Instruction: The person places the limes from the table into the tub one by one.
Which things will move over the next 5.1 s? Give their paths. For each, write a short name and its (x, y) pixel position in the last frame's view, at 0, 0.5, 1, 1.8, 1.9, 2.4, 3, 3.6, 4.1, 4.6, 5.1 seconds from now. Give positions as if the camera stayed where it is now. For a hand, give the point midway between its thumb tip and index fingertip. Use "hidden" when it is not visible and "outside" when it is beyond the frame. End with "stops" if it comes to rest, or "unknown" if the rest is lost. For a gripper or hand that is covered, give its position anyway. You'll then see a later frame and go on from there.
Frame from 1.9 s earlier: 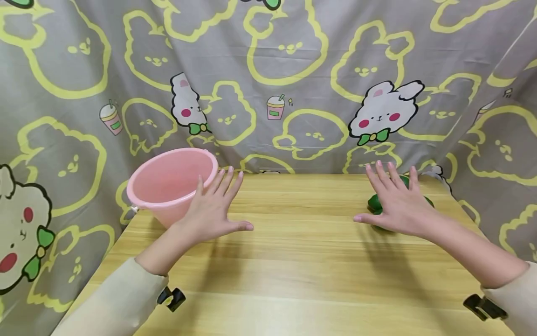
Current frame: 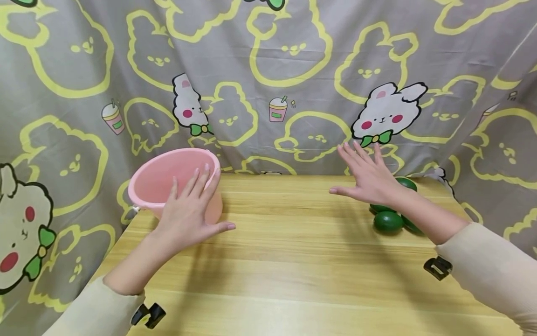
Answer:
left hand: (226, 200) (221, 201) (217, 199) (207, 201) (205, 202) (199, 202) (186, 203) (172, 201) (168, 203) (165, 204) (160, 205)

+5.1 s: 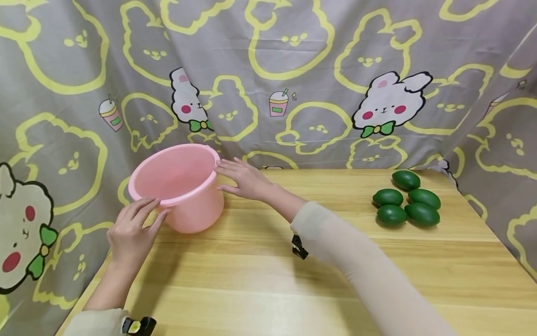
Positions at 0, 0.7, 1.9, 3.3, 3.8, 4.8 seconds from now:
pink plastic tub: (178, 187) (183, 186) (191, 187) (209, 190) (217, 191) (237, 192)
left hand: (161, 205) (155, 203) (153, 204) (170, 206) (179, 206) (199, 206)
right hand: (215, 179) (215, 183) (227, 181) (245, 186) (253, 188) (275, 193)

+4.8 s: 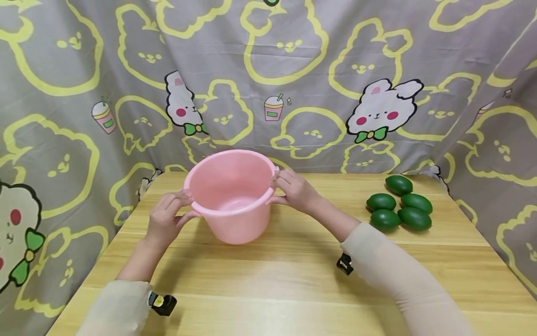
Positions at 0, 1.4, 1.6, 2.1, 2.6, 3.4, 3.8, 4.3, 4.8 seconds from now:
pink plastic tub: (232, 195) (263, 199) (268, 199) (278, 200) (288, 203) (287, 203) (292, 206) (299, 210) (302, 214)
left hand: (193, 209) (225, 212) (230, 211) (240, 209) (248, 210) (248, 210) (252, 213) (257, 218) (260, 223)
right hand: (269, 196) (302, 205) (307, 206) (318, 208) (328, 215) (333, 209) (340, 215) (347, 220) (352, 226)

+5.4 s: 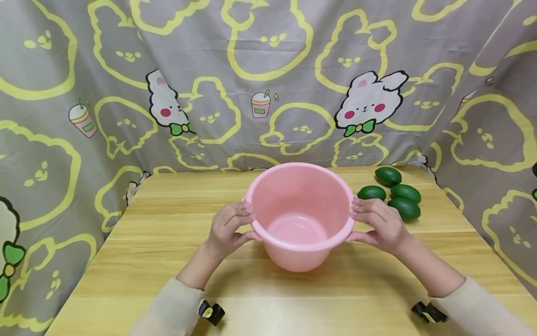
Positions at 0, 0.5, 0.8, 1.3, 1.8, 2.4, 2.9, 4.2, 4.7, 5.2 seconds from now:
right hand: (351, 230) (354, 234) (354, 234) (355, 233) (354, 233) (359, 221) (367, 210) (370, 208) stops

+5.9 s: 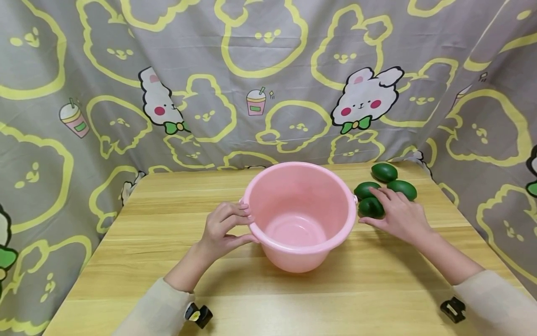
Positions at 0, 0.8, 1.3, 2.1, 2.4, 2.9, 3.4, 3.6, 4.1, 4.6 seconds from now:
green lime: (372, 208) (372, 208) (372, 208) (368, 207) (368, 207) (369, 206) (372, 203) (373, 202) (378, 194) (382, 190)
right hand: (369, 207) (368, 207) (368, 208) (366, 207) (364, 208) (369, 208) (373, 204) (373, 203) (378, 194) (381, 189)

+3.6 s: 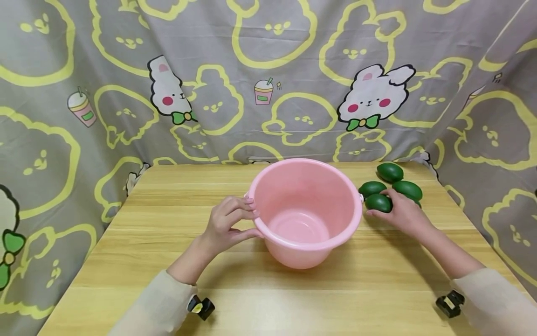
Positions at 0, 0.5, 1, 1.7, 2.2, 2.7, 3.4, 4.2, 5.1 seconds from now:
green lime: (379, 203) (385, 195) (389, 191) (397, 182) (400, 176) (397, 175) (393, 176) (384, 177) (372, 185)
right hand: (378, 203) (384, 194) (387, 189) (395, 180) (397, 174) (395, 174) (391, 175) (381, 178) (365, 187)

